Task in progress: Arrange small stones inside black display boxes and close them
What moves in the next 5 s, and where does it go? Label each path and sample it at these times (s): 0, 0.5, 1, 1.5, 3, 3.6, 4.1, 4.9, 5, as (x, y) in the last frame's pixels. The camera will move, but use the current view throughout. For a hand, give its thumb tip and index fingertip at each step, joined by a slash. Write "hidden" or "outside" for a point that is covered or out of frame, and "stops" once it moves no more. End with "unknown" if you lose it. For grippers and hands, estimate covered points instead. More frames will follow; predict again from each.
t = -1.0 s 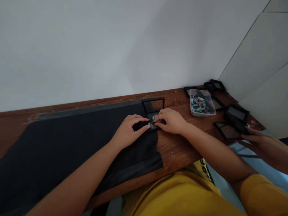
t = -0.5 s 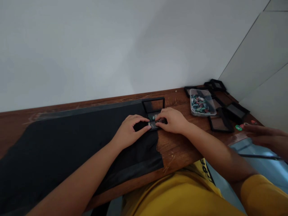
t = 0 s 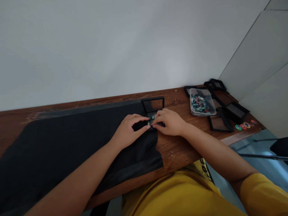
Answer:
left hand: (149, 124)/(149, 120) (150, 125)/(150, 122) (150, 126)/(151, 123) (148, 125)/(153, 123) (149, 121)/(146, 126) (151, 124)/(152, 121) (152, 125)/(152, 122) (152, 124)/(151, 120) (151, 123)/(150, 119)
right hand: (154, 125)/(152, 126) (156, 123)/(156, 124) (156, 124)/(156, 123) (156, 124)/(155, 123) (165, 122)/(163, 119) (165, 122)/(163, 119) (166, 111)/(164, 108) (164, 104)/(160, 96) (164, 103)/(160, 97)

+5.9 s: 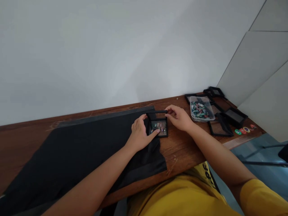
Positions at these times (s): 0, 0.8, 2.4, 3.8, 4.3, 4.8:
black hinged display box: (158, 124) (158, 125) (156, 126) (68, 137) (74, 133) (74, 133)
small green and pink stones: (158, 127) (158, 127) (155, 127) (67, 137) (74, 133) (74, 133)
left hand: (157, 129)/(147, 114) (153, 126)/(146, 111) (154, 137)/(148, 113) (114, 133)/(87, 114) (173, 153)/(173, 130) (178, 152)/(176, 132)
right hand: (166, 115)/(165, 114) (168, 116)/(166, 116) (162, 139)/(156, 109) (157, 141)/(155, 149) (240, 108)/(238, 115) (218, 133)/(220, 116)

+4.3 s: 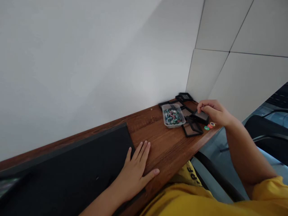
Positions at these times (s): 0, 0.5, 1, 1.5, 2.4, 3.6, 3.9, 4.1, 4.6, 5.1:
black hinged display box: (192, 127) (193, 126) (196, 125) (209, 124) (153, 151) (155, 150) (155, 151) (154, 151) (154, 151) (133, 137)
left hand: (155, 167)/(149, 143) (158, 165)/(155, 144) (161, 166)/(155, 144) (160, 164)/(154, 139) (158, 165)/(148, 140) (158, 168)/(146, 137) (158, 171)/(148, 136) (158, 177)/(146, 135) (157, 174)/(139, 134) (146, 151)/(117, 129)
right hand: (198, 109)/(199, 115) (193, 133)/(191, 117) (200, 127)/(197, 125) (211, 124)/(209, 121) (156, 138)/(155, 141) (157, 137)/(157, 139) (157, 136)/(157, 139) (157, 136)/(157, 139) (157, 137)/(155, 137) (156, 139)/(155, 131)

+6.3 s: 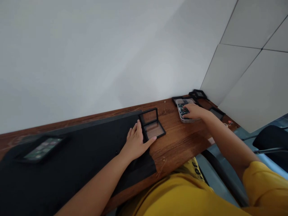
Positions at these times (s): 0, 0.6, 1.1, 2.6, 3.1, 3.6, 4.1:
small pinkish stones: hidden (186, 105) (186, 108) (157, 120) (150, 127) stops
left hand: (154, 136)/(139, 119) (154, 136)/(139, 120) (153, 136)/(138, 120) (154, 133)/(138, 115) (149, 128)/(150, 122) (147, 127)/(150, 126) (148, 128)/(150, 128)
right hand: (183, 116)/(182, 110) (186, 105)/(185, 104) (192, 110)/(185, 109) (160, 117)/(161, 118) (147, 127)/(150, 127) (149, 127)/(152, 128) (151, 124)/(153, 126)

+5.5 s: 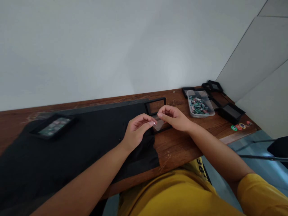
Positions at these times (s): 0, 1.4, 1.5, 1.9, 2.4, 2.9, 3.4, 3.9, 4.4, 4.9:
small pinkish stones: (155, 122) (159, 118) (159, 118) (158, 119) (157, 124) (157, 125) (154, 120) (155, 123) (156, 120) (156, 119)
left hand: (154, 121)/(154, 123) (158, 119)/(159, 114) (158, 119)/(158, 116) (157, 119)/(158, 118) (149, 115)/(150, 115) (150, 114)/(151, 113) (150, 117)/(152, 115) (153, 122)/(152, 123) (156, 123)/(156, 119) (153, 120)/(152, 114)
right hand: (156, 115)/(159, 116) (157, 114)/(160, 115) (156, 115)/(159, 116) (155, 116)/(159, 117) (159, 116)/(158, 117) (163, 124)/(157, 127) (162, 121)/(156, 121) (162, 123)/(155, 126) (163, 119)/(158, 119) (163, 116)/(159, 114)

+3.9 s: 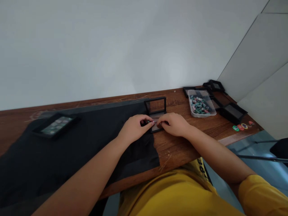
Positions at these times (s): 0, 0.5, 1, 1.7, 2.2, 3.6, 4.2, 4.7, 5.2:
left hand: (153, 122)/(153, 123) (156, 123)/(156, 119) (154, 120)/(153, 114) (154, 119)/(153, 115) (155, 120)/(155, 116) (159, 124)/(158, 120) stops
right hand: (163, 122)/(156, 125) (164, 119)/(159, 119) (164, 116)/(160, 113) (159, 120)/(158, 119) (158, 121)/(159, 122) (162, 122)/(159, 122) (163, 122)/(159, 119) (162, 127)/(158, 121) (161, 124)/(158, 118)

